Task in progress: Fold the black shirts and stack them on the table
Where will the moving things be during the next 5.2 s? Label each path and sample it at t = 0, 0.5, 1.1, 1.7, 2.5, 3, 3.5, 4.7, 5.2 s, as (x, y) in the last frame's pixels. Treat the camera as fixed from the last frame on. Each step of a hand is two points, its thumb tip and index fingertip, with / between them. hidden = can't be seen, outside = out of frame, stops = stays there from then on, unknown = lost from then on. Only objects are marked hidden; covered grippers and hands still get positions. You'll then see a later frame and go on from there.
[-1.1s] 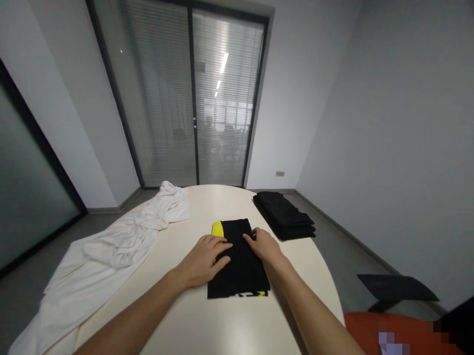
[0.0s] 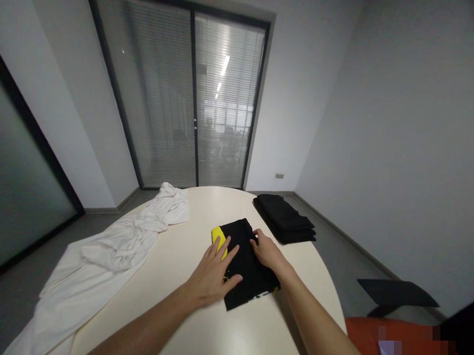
black shirt with yellow print: (245, 264) (259, 242) (280, 197) (284, 212) (280, 212) (285, 211) stops
white T-shirt: (133, 236) (133, 236) (133, 236) (133, 236) (133, 236) (133, 236) (136, 235) (204, 236) (216, 248)
left hand: (238, 275)/(238, 246) (226, 253)/(222, 239) (224, 255)/(222, 241) (224, 254)/(223, 241) (222, 252)/(222, 239) (163, 230)/(161, 223) (174, 225)/(179, 211) (190, 231)/(187, 224) (187, 240)/(189, 225)
right hand: (253, 239)/(253, 235) (265, 218)/(263, 214) (283, 178)/(281, 175) (289, 202)/(288, 197) (289, 196)/(291, 197) (248, 224)/(245, 222) (244, 226)/(240, 226) (262, 217)/(258, 214) (220, 259)/(223, 240)

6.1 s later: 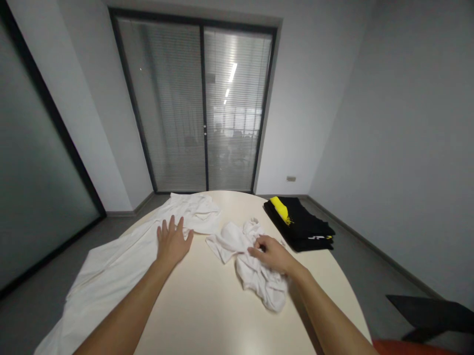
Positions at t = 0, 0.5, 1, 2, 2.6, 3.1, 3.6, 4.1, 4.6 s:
white T-shirt: (250, 261) (257, 286) (256, 283) (254, 279) (253, 285) (253, 286) (250, 302) (251, 302) (251, 285)
left hand: (191, 230)/(183, 218) (216, 261)/(230, 257) (220, 255)/(219, 252) (209, 248)/(217, 243) (199, 247)/(209, 241) (220, 246)/(216, 236) (235, 253)/(236, 249) (229, 256)/(237, 255) (221, 249)/(216, 237)
right hand: (250, 249)/(257, 254) (251, 245)/(253, 239) (253, 240)/(257, 241) (280, 221)/(276, 220) (257, 244)/(267, 250) (253, 257)/(255, 252) (247, 270)/(234, 260) (251, 271)/(239, 244) (270, 227)/(269, 230)

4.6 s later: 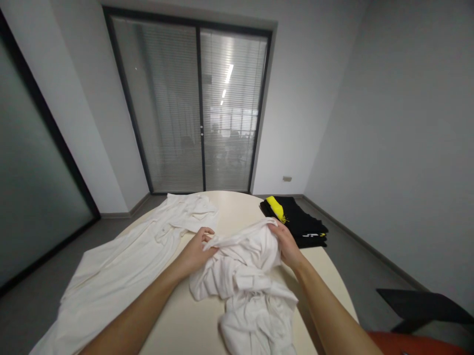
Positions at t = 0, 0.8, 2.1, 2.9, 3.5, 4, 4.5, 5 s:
white T-shirt: (248, 281) (247, 287) (234, 248) (228, 247) (225, 246) (226, 248) (227, 243) (227, 242)
left hand: (219, 248)/(214, 236) (226, 270)/(234, 251) (200, 236)/(204, 240) (208, 237)/(214, 236) (198, 231)/(194, 218) (200, 233)/(201, 236) (189, 227)/(187, 227) (189, 229)/(185, 227)
right hand: (266, 225)/(265, 228) (253, 256)/(247, 240) (270, 226)/(268, 224) (254, 242)/(252, 243) (250, 246)/(245, 230) (244, 249)/(237, 247) (269, 230)/(266, 225) (262, 249)/(255, 245)

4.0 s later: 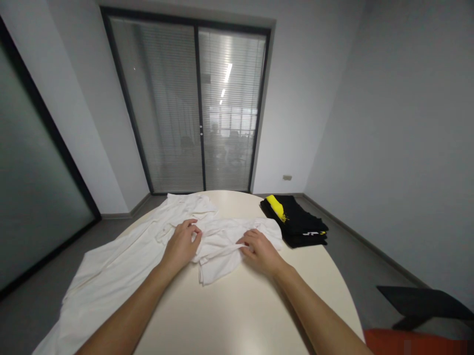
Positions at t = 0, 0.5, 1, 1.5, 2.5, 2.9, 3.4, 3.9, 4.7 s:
white T-shirt: (225, 247) (227, 241) (227, 241) (224, 235) (221, 237) (222, 236) (227, 277) (226, 279) (228, 295)
left hand: (200, 232)/(200, 235) (189, 226)/(186, 226) (189, 228)/(185, 226) (177, 219)/(173, 217) (179, 216)/(179, 214) (184, 217)/(182, 215) (199, 282)/(205, 293) (204, 256)/(203, 256) (196, 260)/(191, 258)
right hand: (243, 247)/(237, 245) (268, 229)/(265, 224) (261, 248)/(254, 244) (277, 225)/(272, 224) (257, 235)/(250, 232) (258, 234)/(252, 232) (263, 295)/(254, 299) (249, 317)/(241, 305) (259, 242)/(261, 234)

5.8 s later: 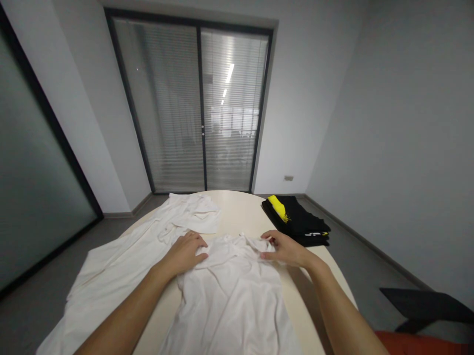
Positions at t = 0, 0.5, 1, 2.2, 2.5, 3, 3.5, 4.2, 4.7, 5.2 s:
white T-shirt: (231, 294) (231, 288) (231, 294) (230, 294) (230, 285) (230, 293) (231, 294) (231, 294) (231, 285) (233, 279)
left hand: (205, 254)/(207, 250) (199, 227)/(199, 232) (206, 246)/(207, 248) (197, 244)/(199, 248) (188, 221)/(188, 222) (200, 233)/(197, 228) (193, 236)/(199, 234) (197, 237)/(201, 236) (191, 220)/(187, 217) (194, 221)/(192, 226)
right hand: (262, 257)/(261, 242) (270, 238)/(264, 227) (272, 248)/(268, 243) (274, 250)/(272, 247) (274, 230)/(274, 231) (270, 254)/(270, 248) (269, 251)/(275, 260) (267, 250)/(268, 255) (277, 226)/(273, 226) (287, 218)/(280, 215)

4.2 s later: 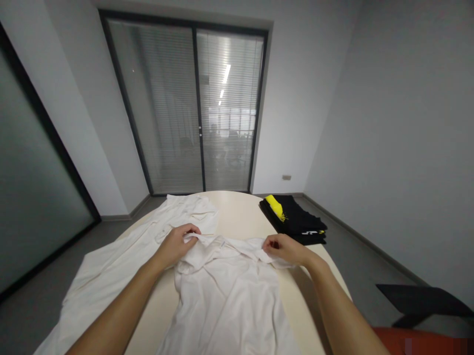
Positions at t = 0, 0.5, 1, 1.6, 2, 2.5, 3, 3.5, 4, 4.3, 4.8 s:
white T-shirt: (230, 294) (230, 285) (231, 279) (228, 278) (228, 274) (229, 257) (221, 264) (224, 270) (218, 272) (222, 272) (215, 274)
left hand: (195, 238)/(200, 236) (188, 221)/(185, 218) (192, 222)/(189, 227) (179, 214)/(178, 216) (177, 216)/(182, 217) (181, 199)/(191, 193) (189, 207)/(189, 200) (206, 239)/(201, 226) (182, 242)/(179, 233) (170, 242)/(172, 239) (172, 237)/(170, 234)
right hand: (265, 250)/(266, 254) (275, 226)/(271, 226) (284, 217)/(277, 214) (280, 220)/(272, 216) (269, 223)/(264, 227) (263, 200)/(258, 201) (257, 207)/(255, 205) (265, 209)/(267, 204) (258, 233)/(263, 233) (268, 231)/(271, 231) (238, 309)/(237, 290)

